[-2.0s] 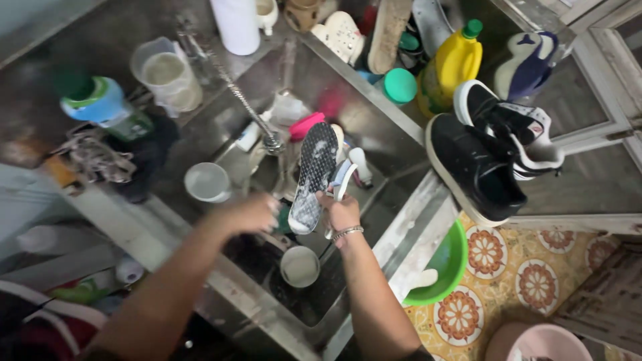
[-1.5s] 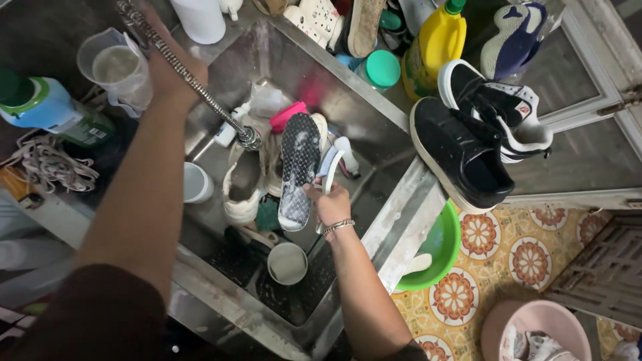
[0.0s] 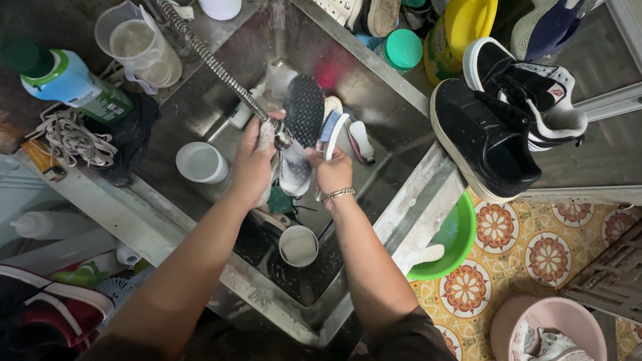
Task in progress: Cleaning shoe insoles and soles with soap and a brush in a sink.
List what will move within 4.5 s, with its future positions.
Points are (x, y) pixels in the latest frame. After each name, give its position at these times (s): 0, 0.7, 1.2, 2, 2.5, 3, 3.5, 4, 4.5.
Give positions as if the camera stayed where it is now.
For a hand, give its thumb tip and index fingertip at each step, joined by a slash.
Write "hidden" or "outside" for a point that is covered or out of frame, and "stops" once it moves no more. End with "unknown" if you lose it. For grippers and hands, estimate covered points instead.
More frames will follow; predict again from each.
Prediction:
black patterned insole: (302, 130) (326, 110) (335, 106) (333, 111) (278, 196) (213, 259) (196, 269) (212, 250) (218, 261)
white scrub brush with blue bristles: (332, 137) (355, 130) (366, 130) (366, 142) (321, 210) (298, 250) (284, 242) (286, 246) (287, 240)
left hand: (275, 134)/(281, 115) (276, 136)/(285, 119) (241, 117)/(244, 78) (187, 56)/(178, 51) (282, 255)/(290, 253) (230, 301)/(206, 266) (225, 323)/(217, 293) (231, 326)/(228, 297) (238, 325)/(217, 283)
right hand: (307, 151)/(313, 151) (329, 138)/(335, 140) (338, 136)/(344, 137) (336, 151)/(345, 151) (293, 227)/(301, 223) (299, 263)/(307, 252) (299, 252)/(302, 247) (298, 255)/(302, 248) (293, 255)/(296, 239)

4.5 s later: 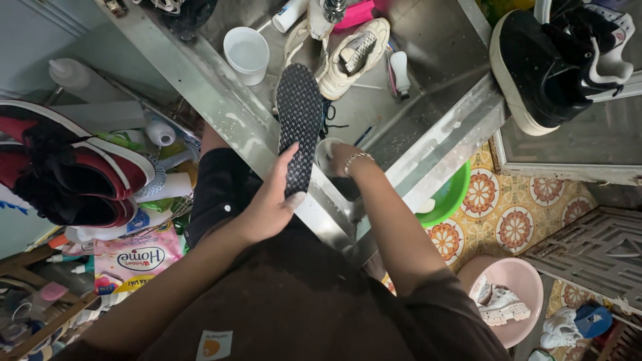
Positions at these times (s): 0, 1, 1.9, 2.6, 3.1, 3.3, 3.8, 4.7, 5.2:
black patterned insole: (299, 128) (310, 135) (312, 138) (310, 135) (312, 136) (307, 135) (310, 150) (320, 148) (326, 157)
white scrub brush with blue bristles: (327, 151) (326, 177) (321, 185) (317, 202) (316, 200) (326, 182) (344, 150) (313, 175) (307, 179)
left hand: (301, 195)/(297, 147) (319, 201)/(316, 147) (318, 201)/(309, 145) (315, 197)/(308, 145) (313, 199)/(310, 147) (312, 203)/(310, 150) (301, 192)/(302, 154) (304, 199)/(302, 155) (306, 203)/(311, 166)
right hand: (331, 165)/(334, 153) (328, 199)/(335, 164) (328, 209)/(325, 180) (326, 224)/(321, 195) (327, 222)/(321, 199) (333, 206)/(331, 179) (350, 163)/(351, 144) (323, 196)/(319, 168) (321, 201)/(312, 175)

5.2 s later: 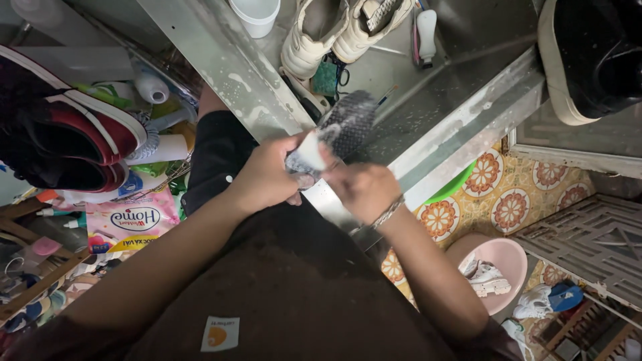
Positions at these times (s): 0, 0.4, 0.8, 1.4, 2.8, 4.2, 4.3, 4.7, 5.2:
black patterned insole: (336, 130) (336, 129) (340, 134) (329, 151) (314, 117) (289, 124) (292, 123) (321, 119) (331, 119)
white scrub brush with blue bristles: (312, 154) (310, 156) (321, 152) (339, 143) (352, 120) (332, 126) (342, 122) (323, 144) (311, 157)
left hand: (310, 182)/(318, 139) (307, 180)/(312, 132) (308, 184)/(314, 139) (317, 183)/(316, 140) (329, 175)/(303, 110) (266, 163)/(249, 121) (273, 163)/(256, 110) (305, 172)/(304, 119) (313, 175)/(306, 115)
right hand: (325, 179)/(317, 150) (330, 182)/(323, 175) (334, 182)/(330, 173) (341, 169)/(345, 141) (326, 143)/(334, 126) (340, 131)/(339, 127) (350, 131)/(354, 128) (330, 172)/(331, 134) (322, 186)/(317, 171)

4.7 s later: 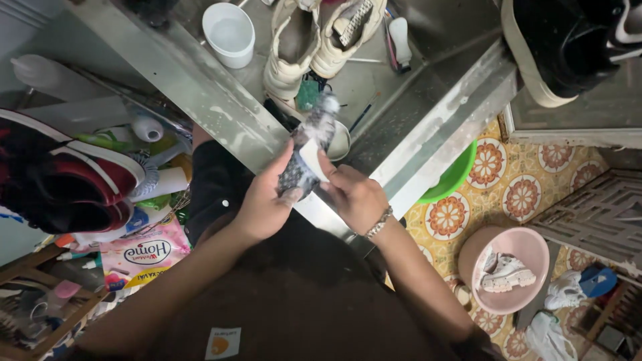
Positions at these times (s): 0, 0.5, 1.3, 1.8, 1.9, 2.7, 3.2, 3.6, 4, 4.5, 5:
black patterned insole: (309, 140) (318, 138) (325, 142) (319, 144) (317, 135) (320, 136) (327, 136) (312, 158) (321, 149) (316, 157) (304, 168)
white scrub brush with blue bristles: (313, 162) (303, 176) (307, 182) (305, 188) (326, 168) (324, 159) (316, 162) (298, 185) (301, 174) (291, 185) (304, 163)
left hand: (300, 190)/(293, 142) (308, 193)/(295, 138) (313, 192)/(300, 138) (307, 192)/(294, 136) (309, 193)/(296, 137) (309, 192)/(298, 136) (306, 195)/(300, 142) (299, 199)/(293, 143) (295, 198)/(295, 149) (289, 187)/(299, 149) (293, 190)/(296, 147)
right hand: (323, 188)/(319, 153) (317, 202)/(310, 188) (328, 208)/(319, 202) (317, 215)/(313, 190) (336, 193)/(335, 177) (333, 184)/(331, 155) (336, 190)/(327, 183) (325, 199)/(313, 186) (320, 198)/(317, 190) (307, 206)/(297, 182) (325, 193)/(313, 184)

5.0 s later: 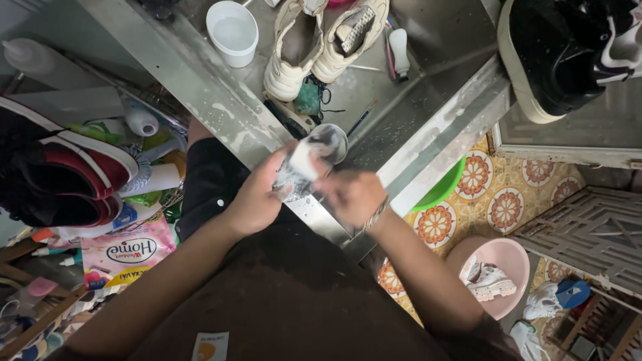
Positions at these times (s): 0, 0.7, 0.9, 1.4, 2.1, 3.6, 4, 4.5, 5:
black patterned insole: (306, 165) (322, 153) (319, 155) (314, 156) (320, 151) (316, 136) (312, 133) (304, 134) (286, 140)
white scrub brush with blue bristles: (306, 160) (307, 158) (290, 182) (299, 164) (307, 161) (302, 185) (322, 169) (312, 172) (280, 182)
left hand: (293, 187)/(299, 144) (291, 187)/(295, 144) (291, 185)/(296, 146) (291, 182)/(297, 150) (286, 183)/(277, 131) (299, 187)/(297, 130) (299, 188)/(296, 130) (296, 186)/(284, 130) (277, 202)/(257, 153)
right hand: (325, 191)/(314, 182) (327, 183)/(318, 180) (303, 207)/(297, 182) (315, 193)/(309, 183) (326, 188)/(315, 176) (315, 209)/(310, 185) (334, 192)/(335, 194) (324, 196)/(325, 192) (308, 202)/(299, 201)

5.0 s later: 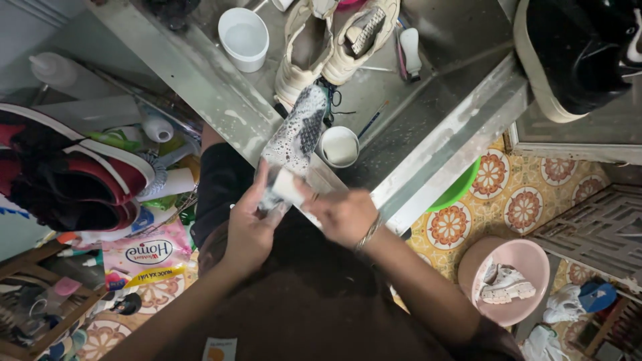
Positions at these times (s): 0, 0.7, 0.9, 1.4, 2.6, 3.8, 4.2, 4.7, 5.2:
black patterned insole: (294, 145) (290, 156) (290, 154) (286, 154) (282, 158) (279, 169) (323, 119) (420, 57) (422, 66)
white scrub brush with blue bristles: (288, 188) (303, 151) (309, 144) (298, 150) (293, 151) (306, 135) (449, 133) (459, 148) (461, 146)
left hand: (285, 207)/(266, 159) (286, 208)/(267, 161) (284, 209)/(267, 163) (281, 208)/(264, 162) (267, 196)/(257, 165) (254, 215)/(246, 179) (284, 159)/(281, 125) (380, 85)/(372, 36) (347, 154)/(356, 153)
right hand: (316, 207)/(307, 206) (324, 175)/(309, 152) (323, 169)/(318, 160) (320, 177)/(310, 174) (315, 181)/(301, 160) (326, 167)/(312, 158) (438, 157)/(456, 140) (442, 168)/(466, 153) (444, 165)/(468, 150)

